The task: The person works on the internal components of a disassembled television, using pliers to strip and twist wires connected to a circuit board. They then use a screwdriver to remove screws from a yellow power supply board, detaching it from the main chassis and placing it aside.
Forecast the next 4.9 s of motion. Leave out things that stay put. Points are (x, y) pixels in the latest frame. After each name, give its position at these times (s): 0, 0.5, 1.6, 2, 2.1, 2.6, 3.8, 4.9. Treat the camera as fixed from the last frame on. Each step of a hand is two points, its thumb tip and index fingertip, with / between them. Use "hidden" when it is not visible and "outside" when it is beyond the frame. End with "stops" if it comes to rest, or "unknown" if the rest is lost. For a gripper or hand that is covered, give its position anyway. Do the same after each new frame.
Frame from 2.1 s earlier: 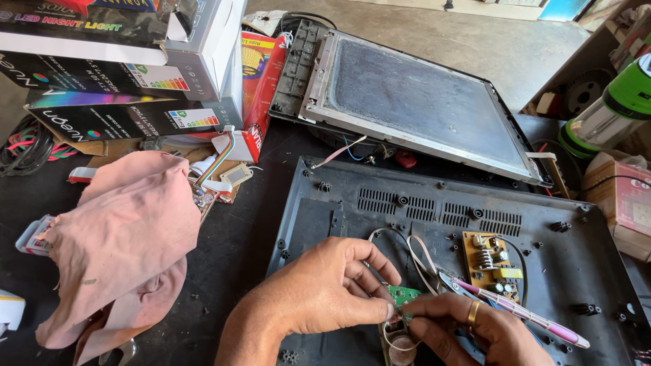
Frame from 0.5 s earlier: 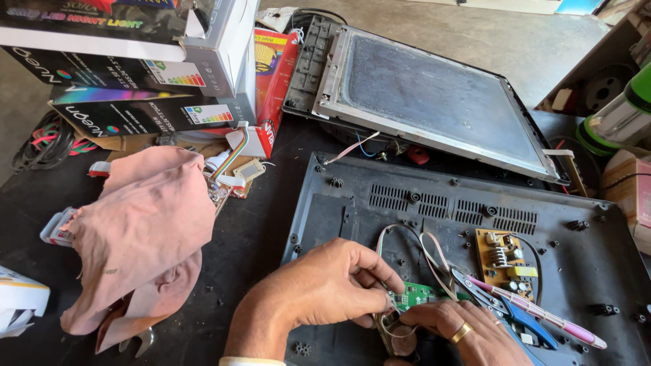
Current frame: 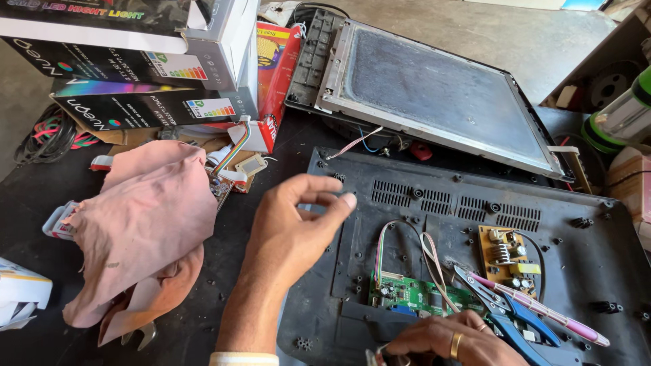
small metal-framed speaker: (384, 358) hidden (400, 331) (412, 290) (413, 290) (416, 287) (413, 306) (413, 308)
pale pink flat wire: (433, 264) (430, 268) (437, 265) (440, 253) stops
left hand: (353, 203)/(338, 191) (350, 193)/(332, 183) (399, 245)/(384, 248) (408, 308)/(415, 286) (407, 306)/(414, 285) (415, 297)/(407, 286) (433, 294)/(425, 285) (426, 296)/(413, 295)
right hand: (424, 350)/(402, 341) (468, 326)/(472, 337) (437, 336)/(417, 307) (437, 318)/(429, 290) (442, 311)/(432, 286) (457, 310)/(455, 289) (451, 307)/(454, 296) (447, 323)/(448, 309)

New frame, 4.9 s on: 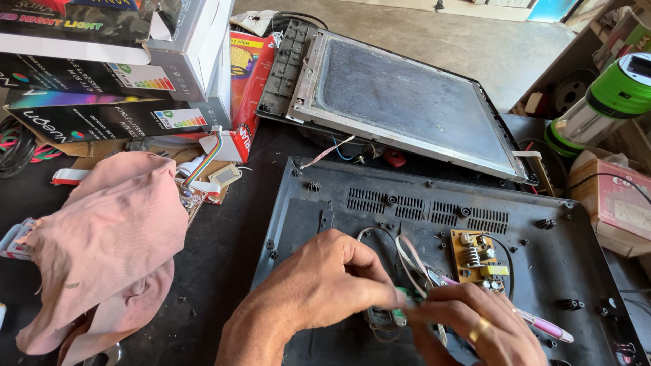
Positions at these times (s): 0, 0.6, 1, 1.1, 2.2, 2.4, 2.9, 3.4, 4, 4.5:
small metal-framed speaker: (380, 315) (382, 313) (374, 292) (368, 290) (389, 283) (391, 284) stops
left hand: (393, 303)/(381, 302) (401, 293)/(352, 283) (387, 296)/(362, 271) (386, 274)/(370, 254) (391, 263)/(392, 264) (391, 266)/(392, 266) (393, 271)/(392, 270) (395, 275)/(393, 271) stops
right hand: (417, 328)/(417, 313) (415, 319)/(417, 310) (418, 341)/(416, 327) (423, 332)/(420, 319) (434, 322)/(439, 310) (434, 322)/(440, 304) (435, 328)/(442, 305) (430, 329)/(438, 311) (430, 327)/(438, 307) (427, 333)/(428, 312)

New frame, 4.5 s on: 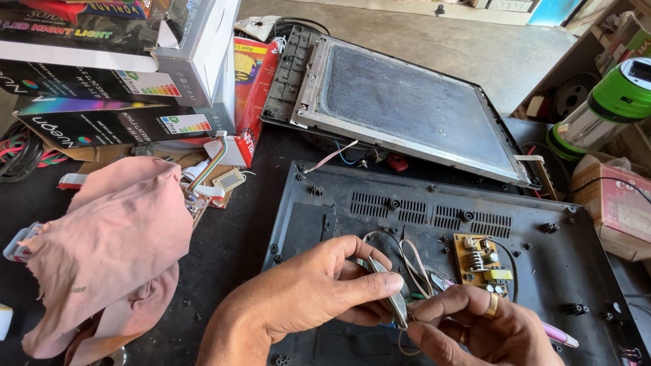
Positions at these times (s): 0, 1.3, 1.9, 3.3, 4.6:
small metal-framed speaker: (390, 292) (392, 306) (390, 303) (386, 278) (389, 277)
left hand: (393, 280)/(389, 274) (398, 300)/(393, 286) (395, 296)/(391, 281) (420, 293)/(414, 293) (410, 279)/(418, 276)
right hand: (428, 337)/(429, 316) (427, 351)/(429, 332) (434, 342)/(433, 327) (443, 303)/(434, 288) (438, 322)/(441, 306)

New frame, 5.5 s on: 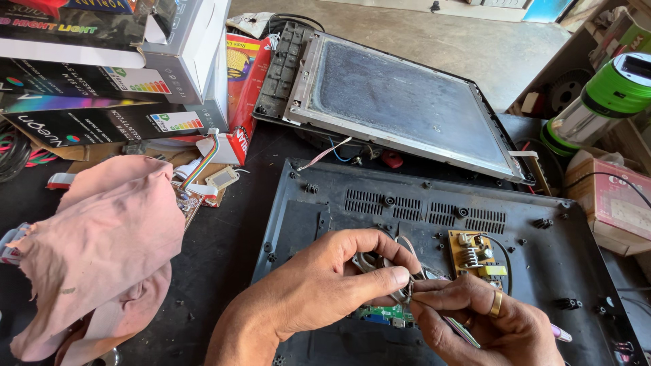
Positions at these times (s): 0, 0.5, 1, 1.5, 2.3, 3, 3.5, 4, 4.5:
small metal-framed speaker: (381, 276) (383, 276) (381, 283) (378, 281) (378, 274) (378, 272) (377, 266) (384, 298) (366, 350)
left hand: (404, 277)/(410, 276) (391, 304)/(412, 278) (387, 310)/(416, 290) (384, 307)/(408, 287) (386, 299)/(410, 277) (385, 294)/(407, 273) (389, 291)/(408, 254) (379, 323)/(385, 296) outside/(350, 337)
right hand: (428, 320)/(430, 300) (423, 325)/(424, 293) (418, 331)/(415, 304) (420, 330)/(420, 305) (415, 319)/(410, 294) (429, 306)/(425, 288) (412, 316)/(418, 273) (412, 327)/(411, 296) outside/(379, 330)

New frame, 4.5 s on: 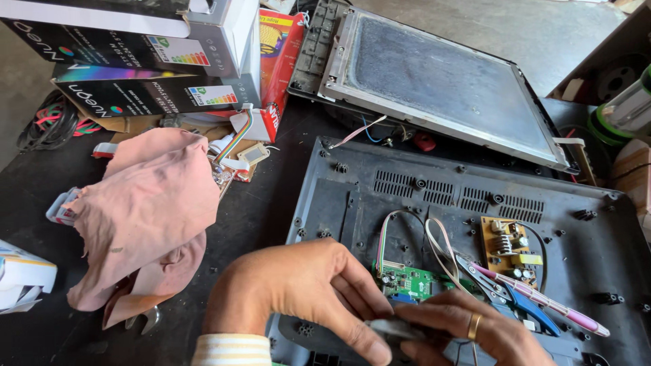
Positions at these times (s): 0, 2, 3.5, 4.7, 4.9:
blue-handled pliers: (506, 297) (506, 297) (506, 297) (538, 297) (530, 300)
pink and white toothbrush: (539, 299) (539, 299) (539, 299) (539, 280) (513, 274)
left hand: (369, 347)/(380, 317) (320, 160)/(310, 165) (328, 159)/(315, 163) (341, 160)/(322, 158) (351, 165)/(330, 162)
right hand: (413, 349)/(407, 313) (483, 350)/(485, 363) (408, 353)/(408, 344) (523, 310)/(515, 275) (511, 315)/(521, 286)

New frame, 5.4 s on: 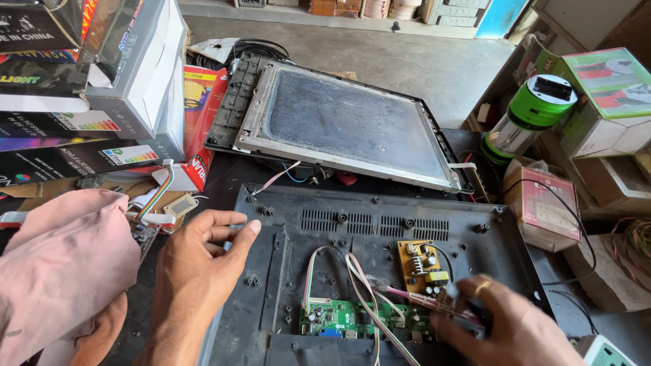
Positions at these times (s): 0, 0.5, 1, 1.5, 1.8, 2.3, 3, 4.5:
blue-handled pliers: (460, 310) (583, 267) (577, 281) (566, 310) stops
pink and white toothbrush: (427, 302) (549, 229) (560, 250) (468, 295) (406, 325) (424, 263) (474, 222) (445, 301)
pale pink flat wire: (361, 285) (361, 285) (361, 285) (361, 285) (361, 285) (364, 291) (366, 300) hidden
left hand: (257, 226)/(241, 227) (250, 231)/(246, 228) (331, 293)/(313, 248) (323, 289)/(312, 249) (321, 281)/(317, 257) (379, 302)/(369, 251) (387, 325)/(384, 296) (381, 343)/(369, 315)
right hand: (444, 313)/(452, 293) (541, 269)/(564, 259) (548, 273)/(566, 275) (583, 250)/(589, 237) (455, 336)/(440, 325) (410, 286)/(450, 258) (459, 260)/(463, 260) (479, 321)/(489, 325)

